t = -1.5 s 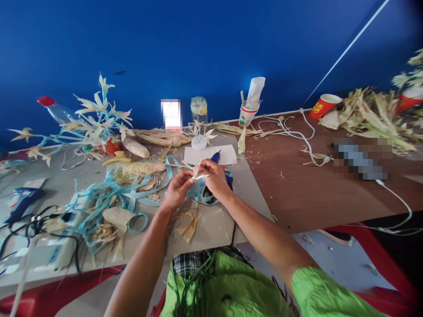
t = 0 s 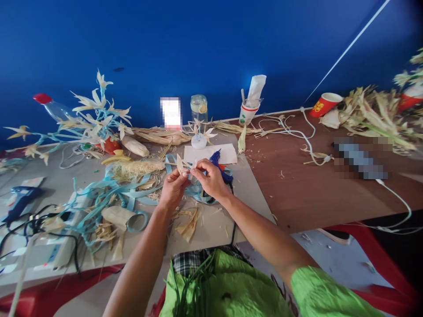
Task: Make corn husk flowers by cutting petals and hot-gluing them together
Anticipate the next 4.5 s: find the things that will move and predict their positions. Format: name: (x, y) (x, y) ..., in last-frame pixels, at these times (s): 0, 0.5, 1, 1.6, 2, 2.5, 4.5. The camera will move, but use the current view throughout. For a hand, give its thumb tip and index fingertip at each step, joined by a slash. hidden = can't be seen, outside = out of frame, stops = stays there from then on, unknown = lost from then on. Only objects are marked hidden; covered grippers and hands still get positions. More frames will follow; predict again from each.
pale corn husk flower piece: (182, 167) (188, 169) (182, 167) (176, 166) (161, 165) hidden (157, 165)
dark blue hot glue gun: (218, 162) (218, 162) (218, 162) (218, 162) (209, 163) (210, 162) (225, 155)
left hand: (189, 173)/(188, 172) (193, 174)/(192, 177) (187, 171)/(189, 178) (187, 172)/(185, 173) (170, 164)/(170, 175) unknown
right hand: (193, 168)/(196, 174) (194, 168)/(198, 174) (195, 165)/(203, 174) (187, 180)/(192, 184) (209, 161)/(210, 160) (210, 167)/(216, 155) (222, 163)/(221, 153)

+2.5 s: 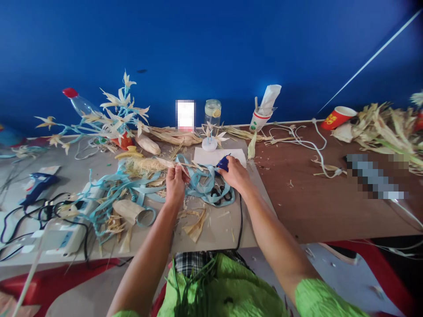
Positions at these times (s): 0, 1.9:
dark blue hot glue gun: (223, 164) (239, 158)
right hand: (220, 170)/(226, 159) (233, 167)/(232, 157)

